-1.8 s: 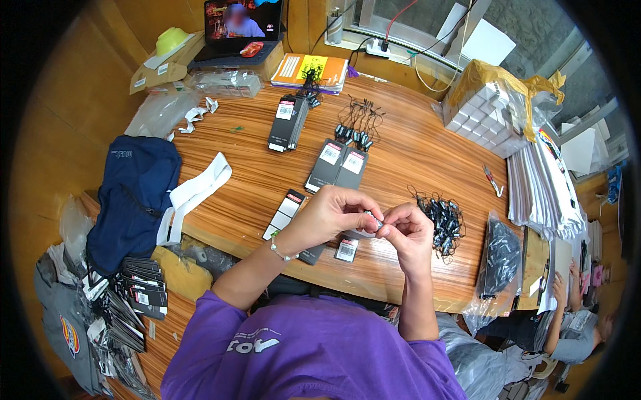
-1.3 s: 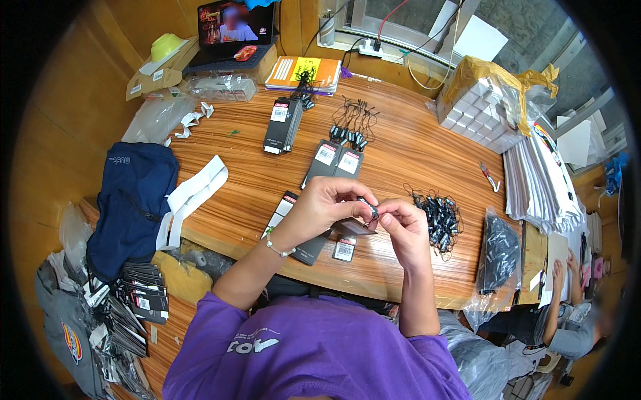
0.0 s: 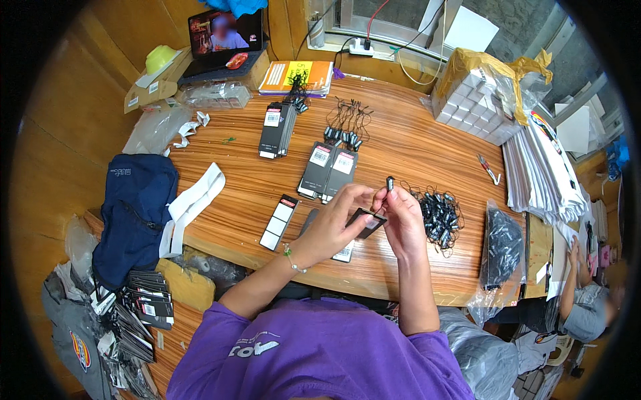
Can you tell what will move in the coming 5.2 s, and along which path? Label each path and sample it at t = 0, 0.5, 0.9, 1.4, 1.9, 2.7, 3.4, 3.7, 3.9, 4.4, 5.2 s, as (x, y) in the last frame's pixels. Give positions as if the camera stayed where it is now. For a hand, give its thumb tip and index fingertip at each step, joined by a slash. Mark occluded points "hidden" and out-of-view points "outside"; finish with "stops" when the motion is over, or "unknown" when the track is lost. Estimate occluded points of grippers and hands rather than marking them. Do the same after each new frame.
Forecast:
black hang tag set with string: (366, 223) (320, 172) stops
black logo hang tag: (309, 222) (309, 222) (309, 222) (309, 222) (311, 235) (339, 241) (336, 235) (339, 234) (339, 236) (352, 241) (389, 240)
small barcode tag: (344, 253) (344, 253) (344, 253) (344, 253) (347, 245) (339, 236) (335, 232) (338, 231) (339, 232) (355, 239) (395, 239)
black string fastener: hidden hidden hidden hidden hidden hidden hidden hidden hidden (440, 199) (414, 218)
left hand: (372, 217)/(370, 194) (325, 155)/(327, 146) (322, 151)/(321, 139) (320, 219)/(324, 200) (318, 231)/(320, 203) (334, 231)/(336, 216) (329, 228)/(331, 213) (332, 227)/(335, 212) (332, 228)/(336, 214) (349, 235)/(355, 222) (398, 233)/(405, 227)
right hand: (394, 191)/(381, 193) (397, 95)/(389, 94) (366, 87)/(361, 90) (371, 151)/(368, 154) (349, 252)/(355, 237) (363, 226)/(371, 214) (420, 207)/(421, 200) (425, 204)/(430, 200) (425, 202)/(431, 201) (440, 196)/(441, 190) (439, 198)/(433, 197)

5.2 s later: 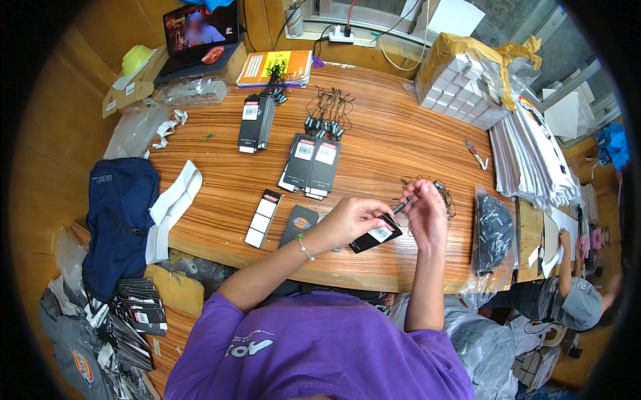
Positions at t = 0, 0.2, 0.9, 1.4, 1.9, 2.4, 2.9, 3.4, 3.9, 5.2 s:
black logo hang tag: (375, 234) (365, 224) (356, 184) (359, 179) (358, 180) (358, 184) (352, 194) (344, 205) (376, 219) (345, 222)
small barcode tag: (382, 230) (372, 219) (356, 183) hidden hidden hidden hidden hidden hidden hidden
black string fastener: (401, 207) (395, 202) (375, 184) (361, 212) (354, 214) (360, 208) (346, 212) (357, 202) (382, 228) (350, 200)
long white and black tag: (263, 218) (263, 218) (263, 218) (263, 218) (263, 218) (263, 218) (263, 218) (263, 218) (262, 219) (335, 203)
left hand: (385, 223)/(392, 216) (373, 212)/(378, 202) (350, 183)/(352, 172) (352, 185)/(355, 173) (352, 189)/(356, 177) (351, 193)/(356, 182) (346, 198)/(354, 193) (328, 198)/(335, 182) (269, 215)/(275, 188) (343, 207)/(343, 196)
right hand: (426, 185)/(419, 184) (443, 176)/(431, 172) (368, 191)/(365, 195) (364, 187)/(364, 191) (363, 185)/(352, 194) (358, 187)/(368, 189) (363, 194)/(361, 193) (422, 170)/(419, 167) (410, 194)/(413, 178) (356, 202)/(360, 184)

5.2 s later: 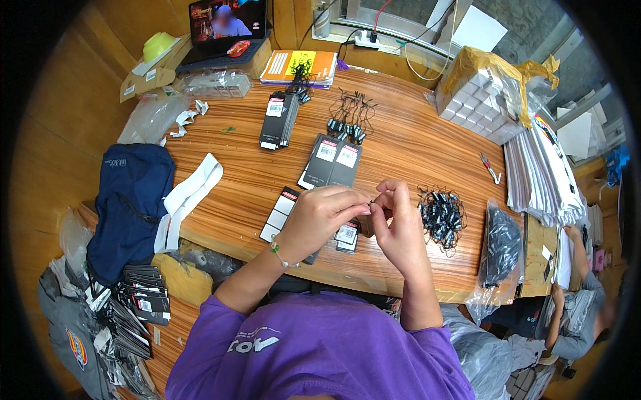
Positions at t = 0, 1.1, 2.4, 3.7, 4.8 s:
black logo hang tag: (367, 225) (374, 229) hidden (352, 225) hidden
black string fastener: (372, 204) hidden (378, 204) (362, 216) (363, 200)
long white and black tag: (360, 205) (373, 198) (364, 209) (372, 199) hidden
right hand: (377, 207)/(383, 189) (373, 198)/(383, 176) (418, 173)/(410, 174) (445, 178)/(436, 176) (376, 205)/(383, 192)

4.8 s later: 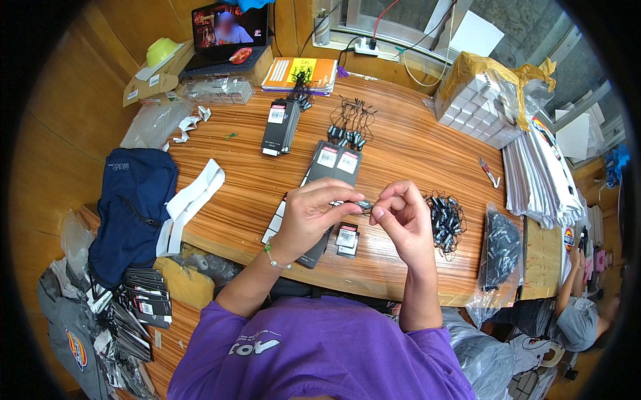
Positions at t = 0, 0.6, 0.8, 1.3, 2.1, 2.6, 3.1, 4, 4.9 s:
black logo hang tag: hidden (345, 241) (337, 242) (337, 236) (350, 207) (346, 171) stops
small barcode tag: hidden hidden (341, 239) (348, 220) (357, 196) (351, 160) stops
black string fastener: (363, 205) (360, 225) (361, 226) (364, 213) (395, 165) (369, 128) hidden hidden hidden
black logo hang tag: (314, 252) (314, 252) (314, 252) (314, 252) (314, 252) (314, 252) (314, 252) (308, 235) (351, 244)
left hand: (357, 210)/(358, 198) (352, 226)/(356, 218) (352, 226)/(355, 218) (355, 215)/(358, 208) (356, 194)/(361, 180) (349, 161)/(351, 149) (303, 196)/(295, 170) (313, 232)/(313, 207) (338, 239)/(334, 231)
right hand: (375, 209)/(382, 196) (368, 230)/(376, 218) (367, 227)/(373, 221) (365, 214)/(357, 213) (411, 141)/(397, 156) (389, 73)/(383, 85) (356, 102)/(356, 104) (350, 236)/(356, 223) (419, 212)/(424, 214)

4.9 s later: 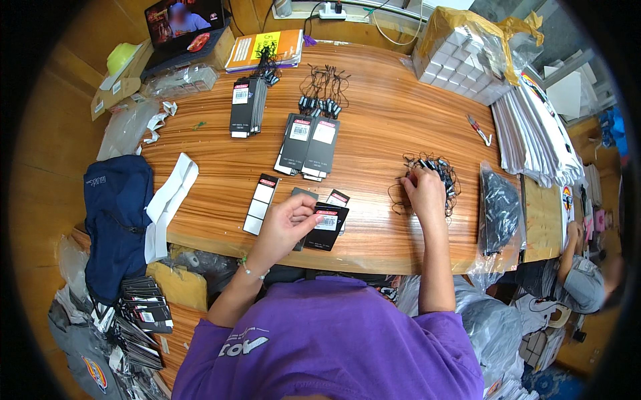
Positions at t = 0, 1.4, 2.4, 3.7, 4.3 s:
black logo hang tag: (324, 227) (358, 204) (345, 180) (340, 189) (341, 188)
small barcode tag: (327, 220) (357, 204) (347, 175) (345, 180) hidden
black string fastener: hidden (373, 182) (379, 174) (356, 174) hidden
left hand: (321, 217)/(317, 209) (354, 196)/(356, 191) (340, 175)/(335, 170) (342, 181)/(335, 182) (344, 182)/(338, 183)
right hand: (407, 177)/(413, 178) (448, 180)/(442, 174) (378, 174)/(387, 162) (358, 176)/(365, 164) (359, 172)/(366, 160)

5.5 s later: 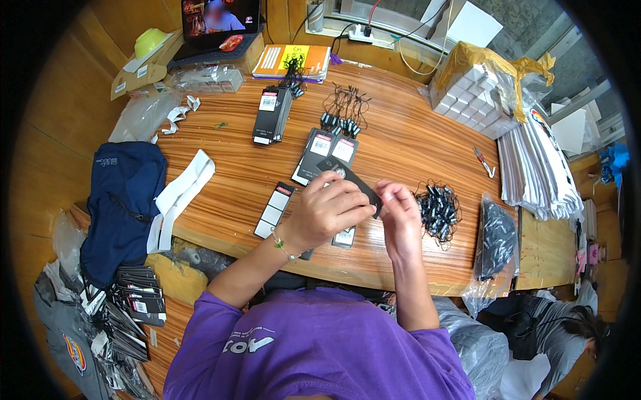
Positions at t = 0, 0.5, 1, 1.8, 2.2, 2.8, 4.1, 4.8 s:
black logo hang tag: (351, 183) (376, 232) (389, 227) (364, 223) (359, 230) (361, 238) (383, 221) (361, 208)
small barcode tag: hidden hidden hidden hidden hidden hidden (379, 210) (363, 204)
black string fastener: hidden (391, 231) (400, 232) (374, 206) (368, 237) (382, 192) (366, 196) (370, 189)
long white and black tag: (274, 210) (274, 210) (272, 211) (361, 203) (363, 202) (351, 183) (378, 190) hidden
left hand: (361, 214)/(370, 209) (305, 194)/(308, 171) (276, 200)/(276, 180) (363, 208)/(364, 196) (365, 212)/(366, 200) (364, 212)/(373, 202) (369, 209)/(368, 195) (359, 189)/(362, 180)
right hand: (391, 190)/(389, 187) (446, 209)/(441, 204) (447, 207)/(447, 200) (382, 204)/(392, 196) (383, 202)/(392, 197) (389, 200)/(390, 183) (457, 182)/(452, 178) (383, 200)/(391, 185)

